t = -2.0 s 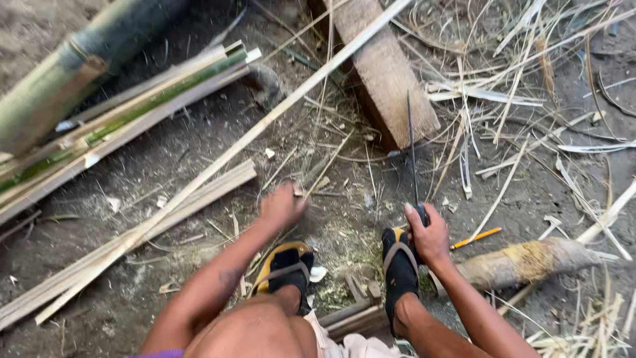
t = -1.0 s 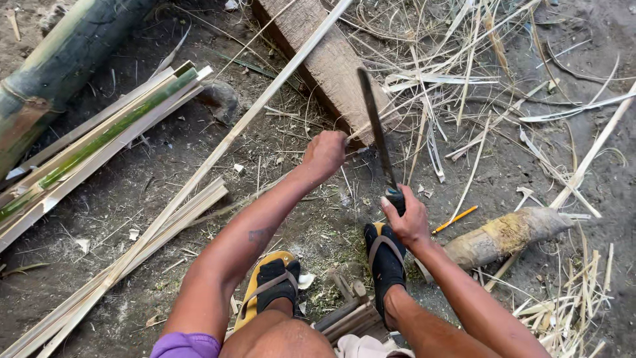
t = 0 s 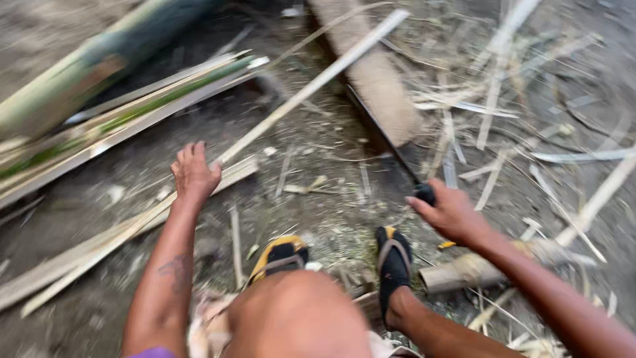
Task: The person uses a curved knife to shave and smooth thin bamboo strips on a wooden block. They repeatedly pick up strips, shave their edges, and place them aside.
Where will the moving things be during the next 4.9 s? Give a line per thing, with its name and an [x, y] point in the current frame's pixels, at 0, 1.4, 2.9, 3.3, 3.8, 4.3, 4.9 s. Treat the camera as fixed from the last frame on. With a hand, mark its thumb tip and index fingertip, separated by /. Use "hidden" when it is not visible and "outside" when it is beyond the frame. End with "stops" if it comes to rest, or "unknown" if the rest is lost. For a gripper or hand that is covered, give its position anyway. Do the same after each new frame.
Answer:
curved knife with dark handle: [393, 149] [370, 162] [356, 142] [373, 139] [351, 148] [325, 120] [309, 108]
long bamboo strip with green back: [214, 165] outside [171, 16] [172, 17] [181, 74] [185, 89] [170, 46]
left hand: [220, 163]/[206, 148] outside outside/[237, 24] outside/[227, 27] [249, 41]/[270, 81] [254, 64]/[263, 100] [193, 5]/[222, 53]
right hand: [408, 200]/[425, 196] [362, 187]/[374, 189] [351, 177]/[356, 184] [364, 177]/[372, 180] [348, 191]/[354, 195] [327, 199]/[340, 195] [333, 179]/[338, 184]

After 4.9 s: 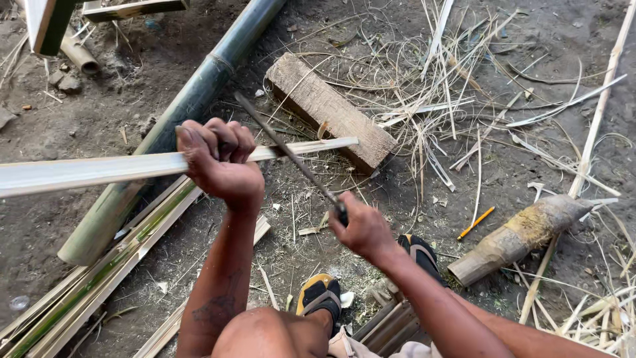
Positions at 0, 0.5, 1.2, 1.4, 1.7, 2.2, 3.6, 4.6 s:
curved knife with dark handle: [295, 161] [373, 176] [333, 171] [370, 165] [335, 200] [354, 177] [347, 170] [308, 148]
long bamboo strip with green back: [174, 163] [183, 130] [184, 158] [178, 152] [185, 158] [170, 157] [176, 143] [184, 104]
left hand: [181, 133]/[210, 153] [179, 133]/[221, 122] [180, 157]/[220, 152] [164, 152]/[208, 148] [209, 139]/[230, 164] [174, 138]/[202, 163] [148, 123]/[196, 148] [212, 107]/[244, 121]
right hand: [336, 211]/[343, 214] [374, 210]/[384, 212] [340, 216]/[347, 214] [371, 196]/[377, 197] [342, 234]/[350, 226] [354, 207]/[361, 208] [358, 205]/[364, 207] [337, 219]/[347, 220]

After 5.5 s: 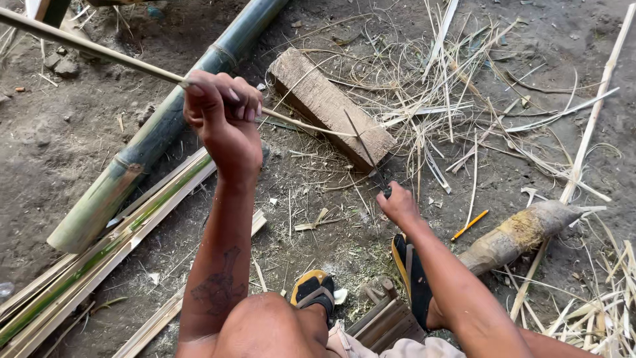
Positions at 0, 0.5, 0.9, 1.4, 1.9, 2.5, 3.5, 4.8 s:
curved knife with dark handle: [368, 157] [363, 156] [323, 140] [372, 148] [366, 170] [283, 221] [376, 206] [355, 177]
long bamboo strip with green back: [181, 82] [205, 113] [199, 131] [150, 120] [148, 266] [109, 337] [173, 275] [173, 275]
long pale bamboo strip: hidden hidden hidden hidden hidden hidden [325, 151] [369, 132]
left hand: [197, 89]/[232, 106] [232, 90]/[258, 105] [226, 106]/[256, 117] [140, 109]/[185, 118] [239, 203]/[238, 201] [160, 282]/[141, 284] [296, 192]/[278, 164] [307, 208]/[299, 211]
right hand: [379, 195]/[386, 195] [374, 198]/[377, 200] [340, 208]/[348, 212] [379, 183]/[390, 180] [374, 210]/[388, 203] [310, 250]/[320, 240] [365, 231]/[369, 237] [378, 216]/[389, 212]

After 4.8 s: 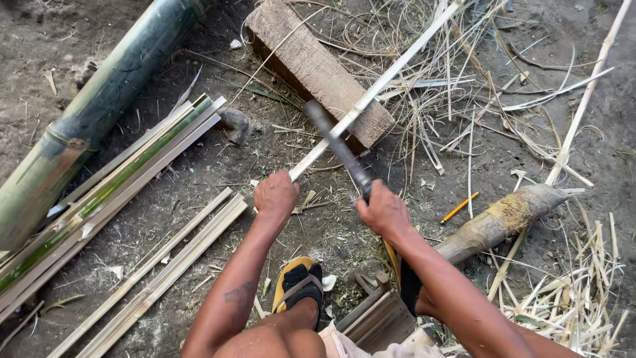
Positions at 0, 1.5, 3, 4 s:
curved knife with dark handle: [343, 154] [341, 175] [442, 93] [322, 182]
long pale bamboo strip: [360, 104] [378, 93] [302, 166] [341, 125]
left hand: [290, 187]/[281, 191] [276, 203]/[270, 206] [186, 264]/[185, 262] [282, 197]/[278, 203]
right hand: [367, 197]/[378, 193] [384, 198]/[391, 193] [442, 128]/[460, 124] [368, 203]/[376, 191]

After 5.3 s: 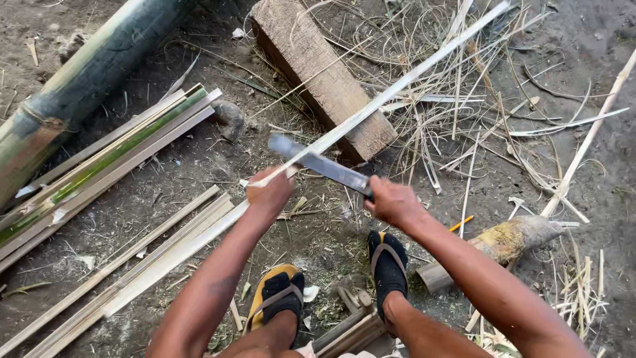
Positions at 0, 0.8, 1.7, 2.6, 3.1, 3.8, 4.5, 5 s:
curved knife with dark handle: [330, 169] [411, 113] [387, 125] [322, 184] [358, 150] [400, 115] [422, 154] [408, 143]
long pale bamboo strip: [308, 156] [260, 189] [232, 209] [271, 188] [272, 197] [244, 207] [287, 169] [287, 169]
long curled bamboo shaving: hidden [196, 207] hidden [145, 228] [145, 228] [145, 228] [154, 226] [175, 207]
left hand: [287, 173]/[286, 180] [258, 208]/[245, 194] [236, 213]/[221, 213] [276, 197]/[270, 198] [264, 208]/[264, 212] [230, 227]/[225, 233] [261, 178]/[250, 163] [211, 166]/[208, 167]
right hand: [371, 195]/[383, 184] [417, 152]/[434, 151] [395, 166]/[412, 159] [366, 206]/[376, 196] [380, 199]/[392, 192] [415, 160]/[428, 155] [417, 170]/[426, 178] [393, 185]/[399, 184]

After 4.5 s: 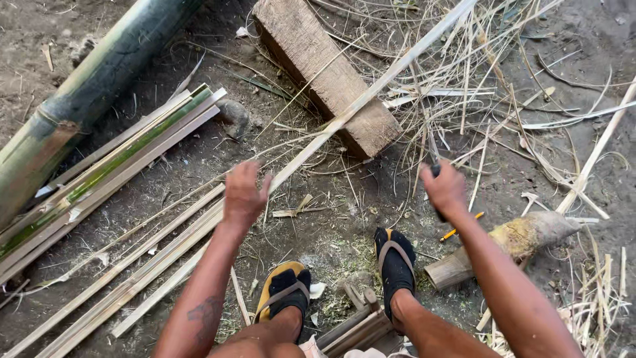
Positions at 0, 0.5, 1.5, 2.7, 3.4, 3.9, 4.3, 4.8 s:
curved knife with dark handle: [431, 149] [416, 139] [406, 171] [399, 164] [386, 143] [377, 150] [337, 186] [403, 117]
long pale bamboo strip: [293, 166] [293, 166] [293, 166] [287, 170] [356, 101] [308, 179] [309, 176] [290, 180]
long curled bamboo shaving: [159, 225] [181, 206] [308, 164] hidden hidden hidden hidden hidden
left hand: [268, 176]/[257, 161] [219, 165]/[216, 166] [330, 171]/[332, 154] [257, 212]/[257, 197] [309, 177]/[303, 173] [295, 194]/[291, 200] [296, 193]/[296, 196] [279, 193]/[268, 209]
right hand: [425, 166]/[435, 174] [401, 181]/[407, 181] [400, 221]/[403, 217] [392, 203]/[396, 205] [403, 192]/[420, 179] [401, 194]/[411, 188] [378, 213]/[386, 194] [404, 166]/[419, 158]

